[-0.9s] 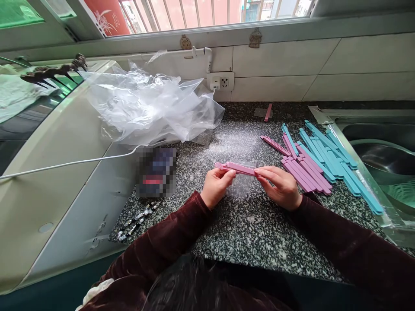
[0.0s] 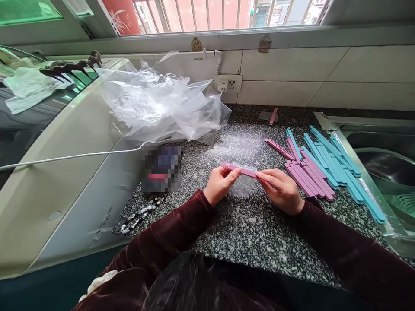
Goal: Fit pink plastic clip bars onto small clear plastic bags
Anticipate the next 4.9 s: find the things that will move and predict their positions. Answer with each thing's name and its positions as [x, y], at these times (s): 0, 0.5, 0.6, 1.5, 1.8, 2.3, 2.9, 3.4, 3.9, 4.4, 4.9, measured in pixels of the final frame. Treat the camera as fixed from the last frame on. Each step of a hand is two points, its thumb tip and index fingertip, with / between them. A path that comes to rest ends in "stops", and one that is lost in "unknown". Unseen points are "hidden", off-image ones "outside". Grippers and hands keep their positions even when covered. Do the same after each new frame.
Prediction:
pink plastic clip bar: [242, 170] [251, 184] [251, 183] [247, 180] [246, 180] [244, 171] [250, 165] [245, 171] [260, 141] [276, 114] [274, 116]
small clear plastic bag: [242, 183] [246, 194] [247, 194] [241, 193] [241, 193] [241, 183] [248, 176] [243, 178] [257, 152] [270, 113] [270, 113]
left hand: [243, 169]/[238, 177] [253, 180]/[243, 185] [254, 181]/[243, 185] [248, 175]/[241, 180] [246, 174]/[241, 180] [240, 163]/[234, 172] [248, 179]/[242, 183] [244, 169]/[241, 170] [260, 137]/[256, 142] [272, 124]/[273, 117] [267, 129]/[263, 123]
right hand: [262, 180]/[253, 174] [254, 179]/[252, 176] [253, 180]/[251, 179] [250, 184]/[254, 188] [250, 183]/[254, 188] [254, 179]/[256, 182] [261, 174]/[263, 178] [249, 183]/[253, 188] [273, 153]/[277, 154] [281, 119]/[286, 121] unknown

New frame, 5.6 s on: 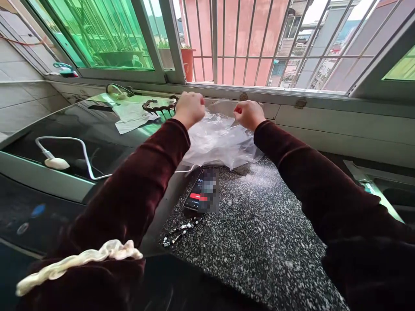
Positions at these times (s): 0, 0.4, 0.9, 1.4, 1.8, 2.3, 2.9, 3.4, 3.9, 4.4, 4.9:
small clear plastic bag: hidden hidden [205, 115] [204, 109] [223, 110] [293, 199] [296, 216] [298, 215] [295, 213] [293, 211] [298, 209]
left hand: [206, 106]/[206, 107] [194, 128]/[194, 125] [202, 120]/[197, 124] [202, 115]/[196, 112] [215, 106]/[215, 110] [279, 189]/[276, 192] [287, 209]/[284, 209] [286, 210]/[283, 209] [282, 205]/[279, 208] [280, 202]/[278, 203] [287, 214]/[286, 216]
right hand: [236, 114]/[235, 115] [212, 118]/[211, 114] [214, 116]/[211, 113] [208, 109]/[206, 109] [226, 110]/[224, 101] [314, 201]/[308, 197] [310, 212]/[308, 215] [316, 214]/[314, 218] [316, 219]/[309, 214] [310, 219]/[310, 225] [312, 215]/[312, 219]

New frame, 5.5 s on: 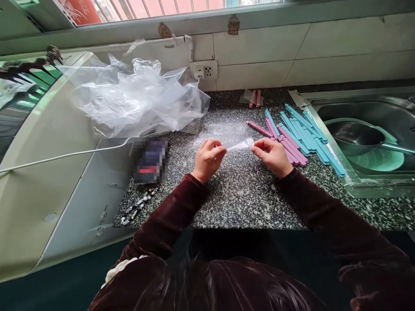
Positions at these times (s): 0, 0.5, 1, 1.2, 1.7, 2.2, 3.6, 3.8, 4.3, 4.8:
small clear plastic bag: [239, 143] [237, 149] [239, 150] [237, 147] [238, 153] [232, 170] [232, 174] [231, 175] [229, 170] [230, 170]
left hand: [226, 150]/[226, 153] [224, 149]/[223, 152] [225, 150]/[224, 154] [225, 147]/[221, 150] [226, 156]/[223, 159] [233, 156]/[229, 159] [236, 162]/[233, 161] [235, 161]/[233, 163] [231, 157]/[229, 159] [231, 156]/[228, 158]
right hand: [250, 149]/[253, 150] [251, 147]/[254, 154] [252, 147]/[255, 150] [249, 151]/[252, 149] [250, 147]/[252, 149] [242, 159]/[242, 155] [240, 161]/[242, 165] [239, 162]/[241, 165] [240, 159]/[242, 161] [241, 158]/[242, 162]

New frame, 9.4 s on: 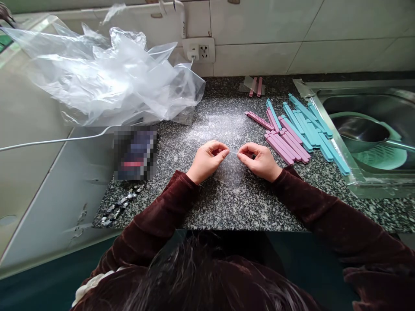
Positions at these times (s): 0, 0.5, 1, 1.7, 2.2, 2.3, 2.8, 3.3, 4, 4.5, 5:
small clear plastic bag: [229, 168] [230, 171] [226, 163] [228, 159] [223, 146] [222, 146] [211, 139] [212, 145] [217, 153] [217, 161] [214, 159]
pink plastic clip bar: [259, 120] [259, 120] [259, 120] [259, 120] [261, 121] [259, 120] [248, 116] [245, 137] [236, 145] [232, 147] [229, 145]
left hand: [229, 151]/[228, 153] [231, 153]/[231, 155] [223, 147]/[221, 149] [231, 153]/[229, 151] [218, 146]/[221, 140] [216, 145]/[220, 139] [205, 136]/[206, 133] [206, 139]/[212, 133] [215, 147]/[220, 142] [219, 145]/[225, 147] [213, 135]/[217, 144]
right hand: [238, 154]/[239, 158] [237, 155]/[239, 158] [240, 151]/[240, 154] [241, 148]/[242, 152] [258, 122]/[265, 124] [258, 123]/[267, 123] [249, 122]/[253, 124] [247, 139]/[249, 143] [247, 142]/[247, 155] [242, 143]/[245, 157] [257, 135]/[250, 140]

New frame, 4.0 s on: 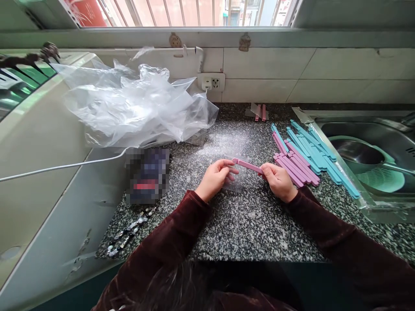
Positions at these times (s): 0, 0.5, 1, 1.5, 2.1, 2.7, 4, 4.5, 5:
small clear plastic bag: [231, 175] [233, 183] [229, 180] [233, 183] [235, 183] [236, 182] [232, 180] [231, 178] [228, 175]
pink plastic clip bar: [250, 167] [247, 169] [245, 167] [244, 167] [243, 170] [243, 168] [244, 167] [253, 165] [259, 162]
left hand: [230, 168]/[234, 163] [235, 167]/[240, 168] [229, 157]/[231, 165] [226, 153]/[236, 168] [230, 158]/[232, 170] [230, 157]/[232, 166] [226, 154]/[229, 167] [223, 151]/[225, 163] [217, 151]/[222, 161]
right hand: [262, 165]/[260, 176] [257, 165]/[258, 178] [273, 159]/[263, 162] [253, 172]/[253, 171] [252, 174]/[250, 173] [254, 172]/[251, 169] [257, 168]/[255, 168] [262, 165]/[258, 162] [264, 164]/[262, 159]

